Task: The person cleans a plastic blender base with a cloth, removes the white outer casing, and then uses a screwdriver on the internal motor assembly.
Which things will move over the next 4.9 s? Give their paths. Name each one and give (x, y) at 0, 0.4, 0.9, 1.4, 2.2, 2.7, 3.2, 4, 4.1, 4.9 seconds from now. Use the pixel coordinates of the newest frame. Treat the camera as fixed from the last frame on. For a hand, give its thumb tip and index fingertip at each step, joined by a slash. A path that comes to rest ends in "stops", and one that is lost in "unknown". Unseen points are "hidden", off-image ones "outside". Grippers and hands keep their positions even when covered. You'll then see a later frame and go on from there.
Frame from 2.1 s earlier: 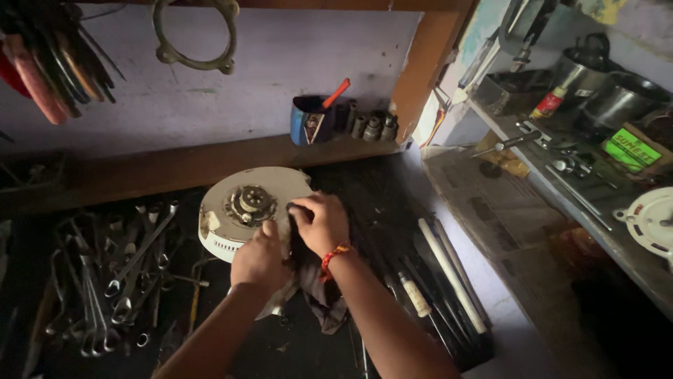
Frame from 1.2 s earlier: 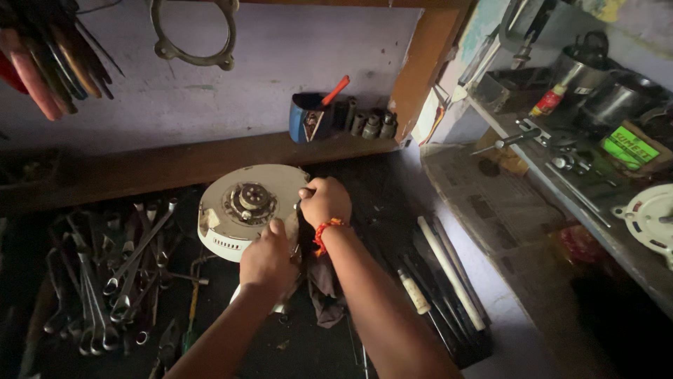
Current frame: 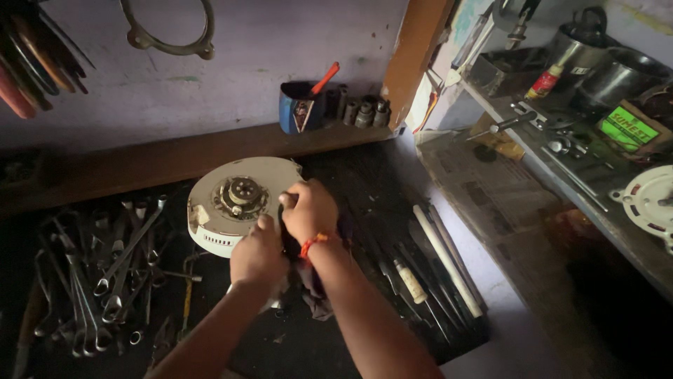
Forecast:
white vented oval base cover: (273, 282) (284, 253) (276, 292) (276, 259) (267, 288) (268, 292) (274, 266) (266, 286) (266, 289) (272, 270)
dark cleaning cloth: (309, 278) (316, 271) (310, 295) (302, 277) (299, 299) (298, 301) (301, 280) (292, 286) (293, 288) (299, 280)
left hand: (279, 255)/(266, 228) (289, 250)/(281, 233) (281, 257)/(263, 230) (276, 259)/(263, 234) (277, 250)/(264, 236) (275, 250)/(264, 234) (276, 256)/(265, 230) (272, 251)/(263, 232) stops
right hand: (284, 195)/(291, 196) (304, 185)/(311, 186) (268, 210)/(276, 211) (288, 182)/(293, 182) (275, 213)/(270, 208) (277, 222)/(267, 218) (291, 186)/(291, 185) (283, 224)/(281, 213) (280, 219)/(283, 211) (289, 207)/(293, 202)

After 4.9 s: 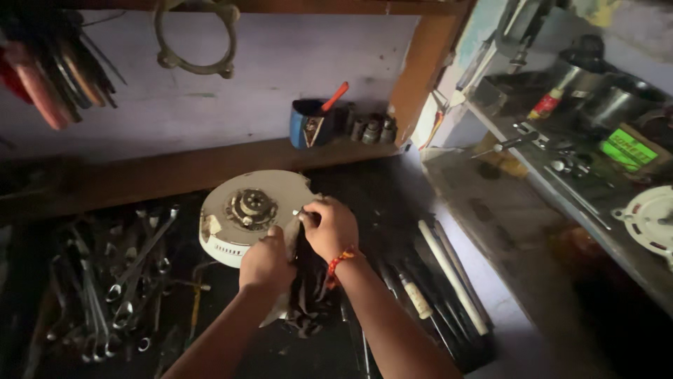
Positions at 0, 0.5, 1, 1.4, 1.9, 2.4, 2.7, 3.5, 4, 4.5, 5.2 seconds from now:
white vented oval base cover: (284, 276) (291, 259) (286, 274) (287, 266) (286, 264) (280, 262) (281, 262) (282, 263) (279, 271) (284, 263) (283, 267)
left hand: (288, 266)/(277, 241) (295, 264)/(281, 242) (293, 264)/(283, 242) (292, 267)/(284, 244) (299, 268)/(289, 230) (299, 251)/(274, 228) (301, 252)/(272, 229) (298, 257)/(278, 237) (287, 255)/(276, 242) (302, 255)/(279, 244) (300, 254)/(280, 239)
right hand: (302, 214)/(306, 210) (309, 199)/(309, 200) (294, 215)/(294, 215) (298, 212)/(304, 202) (316, 205)/(320, 205) (320, 205)/(324, 204) (311, 212)/(312, 207) (326, 204)/(331, 202) (279, 224)/(279, 220) (323, 203)/(327, 202) (307, 212)/(307, 208)

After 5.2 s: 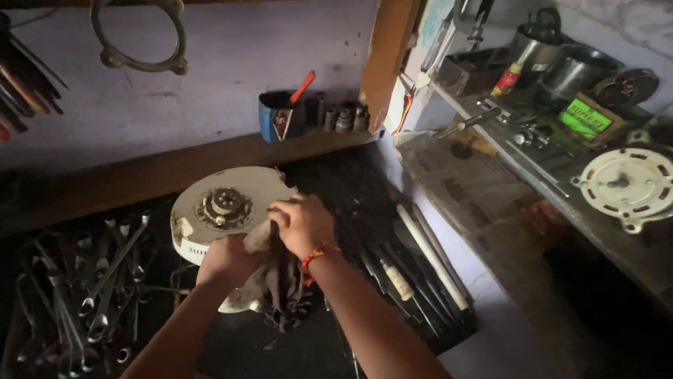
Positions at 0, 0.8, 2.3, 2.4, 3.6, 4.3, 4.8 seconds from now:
white vented oval base cover: (256, 268) (252, 263) (207, 205) (200, 211) (198, 231) (203, 225) (215, 225)
dark cleaning cloth: (287, 284) (279, 300) (301, 294) (300, 295) (278, 295) (253, 301) (255, 295)
left hand: (272, 254)/(251, 240) (254, 243)/(243, 252) (189, 209)/(184, 213) (182, 212)/(177, 216) (164, 249)/(168, 249) (185, 237)/(169, 260) (223, 227)/(203, 178)
right hand: (274, 210)/(274, 207) (255, 238)/(252, 224) (337, 254)/(335, 250) (333, 253)/(332, 250) (304, 249)/(304, 244) (240, 241)/(227, 232) (232, 247)/(233, 245)

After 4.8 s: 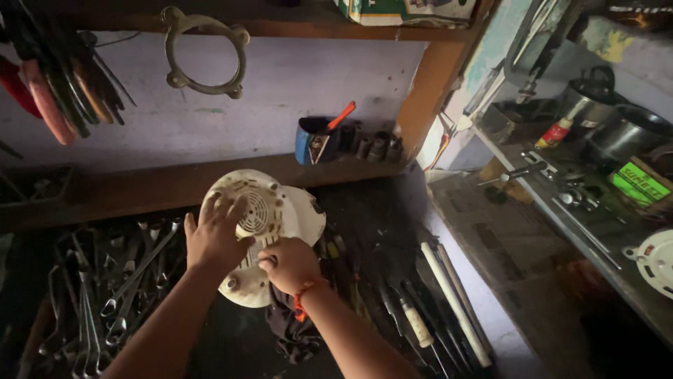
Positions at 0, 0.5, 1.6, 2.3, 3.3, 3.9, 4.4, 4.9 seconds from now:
white blender motor housing: (302, 216) (302, 216) (258, 231) (264, 245) (266, 277) (251, 278) (272, 262) (264, 262)
white vented oval base cover: (248, 238) (256, 241) (138, 310) (154, 321) (210, 295) (251, 355) (270, 341) (261, 341)
dark cleaning cloth: (292, 324) (291, 297) stops
left hand: (255, 240)/(244, 191) (280, 234)/(255, 190) (94, 307)/(106, 287) (92, 330)/(100, 324) (188, 283)/(206, 284) (200, 278)/(221, 272) (221, 257)/(233, 256) (214, 265)/(227, 260)
right hand: (262, 262)/(262, 259) (315, 283)/(312, 278) (287, 237)/(269, 257) (303, 257)/(298, 255) (317, 253)/(307, 258) (297, 243)/(292, 245) (318, 235)/(312, 230) (307, 230)/(304, 233)

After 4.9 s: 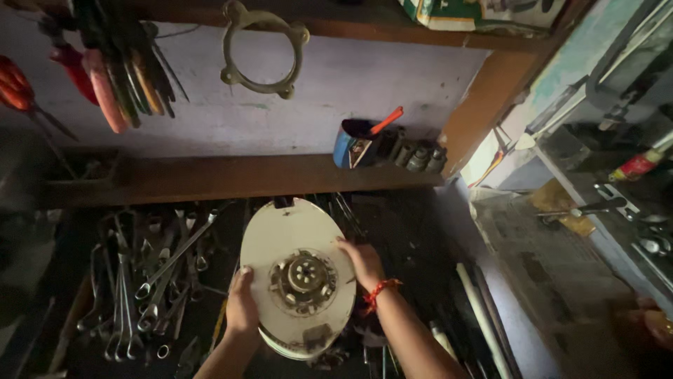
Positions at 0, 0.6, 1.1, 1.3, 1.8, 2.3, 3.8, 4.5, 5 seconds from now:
white blender motor housing: (298, 276) (296, 278) (296, 280) (298, 282) (293, 281) (260, 274) (268, 284) (293, 223) (295, 223)
white vented oval base cover: (284, 353) hidden hidden hidden hidden (258, 350) hidden (269, 354) (269, 354)
dark cleaning cloth: (362, 328) (362, 328) (362, 328) (347, 354) (361, 375) outside stops
left hand: (247, 270)/(259, 264) (247, 273)/(260, 267) (247, 270)/(256, 271) (247, 271)/(265, 272) (280, 307)/(253, 293) (216, 261)/(203, 260) (227, 280)/(223, 278) (238, 165)/(255, 208) (246, 193)/(249, 223)
right hand: (343, 243)/(338, 244) (339, 244)/(338, 249) (349, 244)/(340, 256) (355, 313)/(351, 308) (355, 278)/(334, 282) (275, 333)/(284, 321) (312, 244)/(327, 240) (355, 191)/(327, 210) (359, 189)/(347, 196)

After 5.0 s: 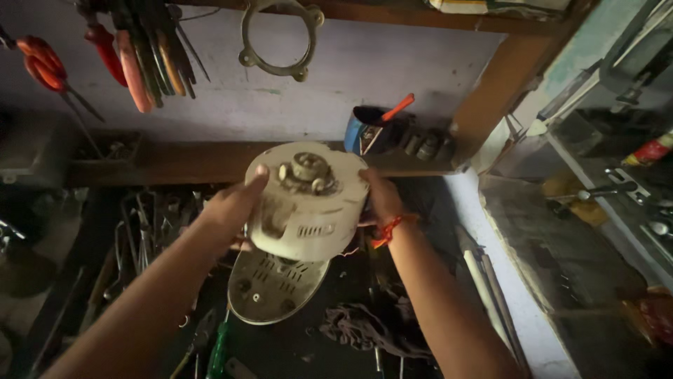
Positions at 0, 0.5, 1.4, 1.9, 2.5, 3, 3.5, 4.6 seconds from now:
white blender motor housing: (305, 202) (281, 240) (284, 243) (280, 237) (286, 261) (286, 257) (285, 262) (274, 251)
left hand: (260, 169)/(262, 200) (242, 244)/(241, 257) (247, 248)/(247, 251) (227, 222)/(228, 235) (308, 200)/(302, 182) (323, 187)/(313, 170) (253, 245)/(260, 245) (241, 236)/(250, 237)
right hand: (366, 173)/(356, 181) (328, 208)/(328, 194) (339, 215)/(340, 214) (357, 233)/(342, 238) (357, 283)/(329, 306) (340, 287)/(327, 294) (323, 259)/(333, 238) (311, 259)/(330, 232)

